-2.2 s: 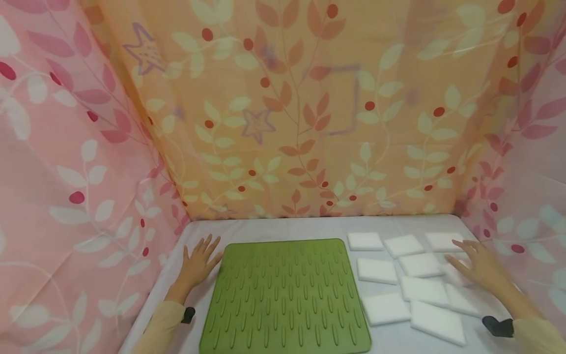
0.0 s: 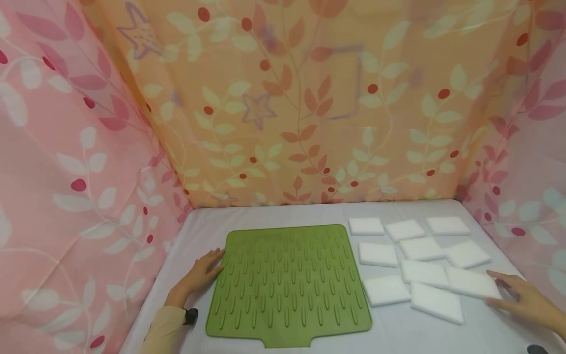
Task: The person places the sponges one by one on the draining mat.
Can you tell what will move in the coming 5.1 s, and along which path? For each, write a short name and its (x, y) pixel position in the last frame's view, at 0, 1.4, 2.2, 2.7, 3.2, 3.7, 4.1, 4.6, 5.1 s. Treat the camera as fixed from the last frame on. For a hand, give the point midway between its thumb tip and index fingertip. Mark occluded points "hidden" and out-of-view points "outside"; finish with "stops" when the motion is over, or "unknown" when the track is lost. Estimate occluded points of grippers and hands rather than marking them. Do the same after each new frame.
white rectangular sponge: (473, 283) (432, 248) (384, 237) (359, 229) (340, 230) (329, 231) stops
right hand: (492, 289) (450, 255) (397, 239) (370, 232) (351, 231) (339, 232) (339, 232) (340, 233) (351, 231)

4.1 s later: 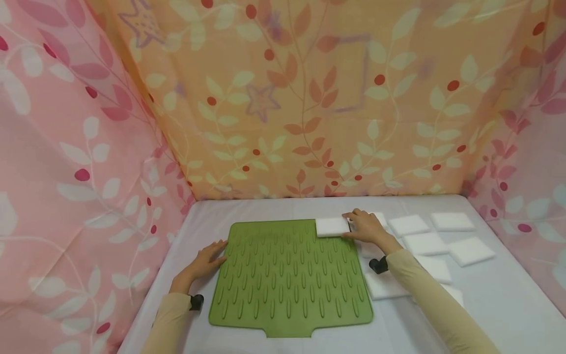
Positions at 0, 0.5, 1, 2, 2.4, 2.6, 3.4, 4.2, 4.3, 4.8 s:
white rectangular sponge: (471, 251) (471, 251) (471, 251) (471, 251) (471, 251) (471, 251) (471, 251) (472, 253) (471, 252) (463, 240)
right hand: (342, 227) (343, 228) (354, 225) (407, 226) (438, 231) (448, 234) (471, 251) (473, 254) (473, 254) (467, 245)

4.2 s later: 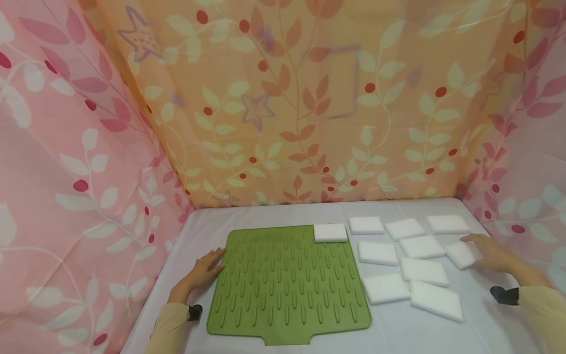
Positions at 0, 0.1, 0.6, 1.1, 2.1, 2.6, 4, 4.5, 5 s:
white rectangular sponge: (465, 254) (465, 253) (456, 242) (443, 234) (409, 232) (386, 231) (338, 249) (334, 252) (334, 251)
right hand: (468, 256) (468, 255) (462, 247) (448, 240) (412, 234) (387, 233) (338, 250) stops

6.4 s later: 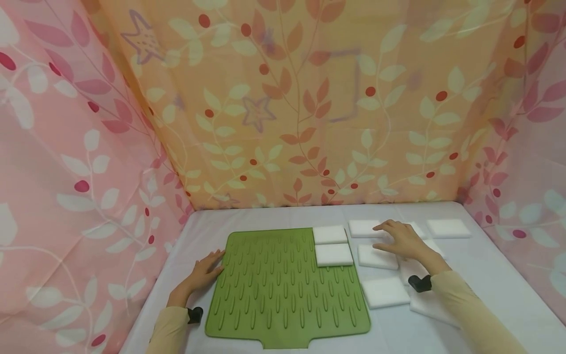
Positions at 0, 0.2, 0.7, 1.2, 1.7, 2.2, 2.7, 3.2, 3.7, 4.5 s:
white rectangular sponge: (449, 228) (449, 228) (449, 228) (449, 228) (449, 228) (449, 228) (449, 228) (441, 227) (443, 224) (436, 221)
right hand: (374, 239) (383, 235) (404, 227) (423, 224) (434, 227) (438, 228) (441, 229) (442, 229) (443, 226) (436, 221)

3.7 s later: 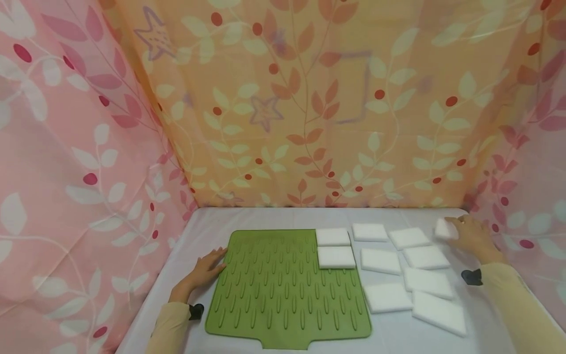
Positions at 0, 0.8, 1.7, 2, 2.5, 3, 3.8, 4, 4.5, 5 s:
white rectangular sponge: (450, 230) (443, 226) (423, 226) (417, 229) (404, 234) (382, 244) (353, 260) (349, 265) (341, 276) (340, 279)
right hand: (448, 232) (442, 227) (420, 228) (414, 231) (399, 237) (377, 246) (347, 264) (343, 269) (334, 280) (332, 283)

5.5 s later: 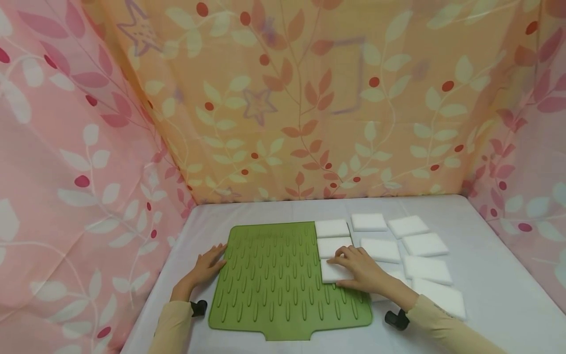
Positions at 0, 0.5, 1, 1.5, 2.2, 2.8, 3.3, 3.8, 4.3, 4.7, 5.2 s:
right hand: (331, 275) (336, 273) (351, 267) (370, 269) (398, 275) (426, 285) (439, 293) (444, 302) (444, 304) (445, 304) (449, 304)

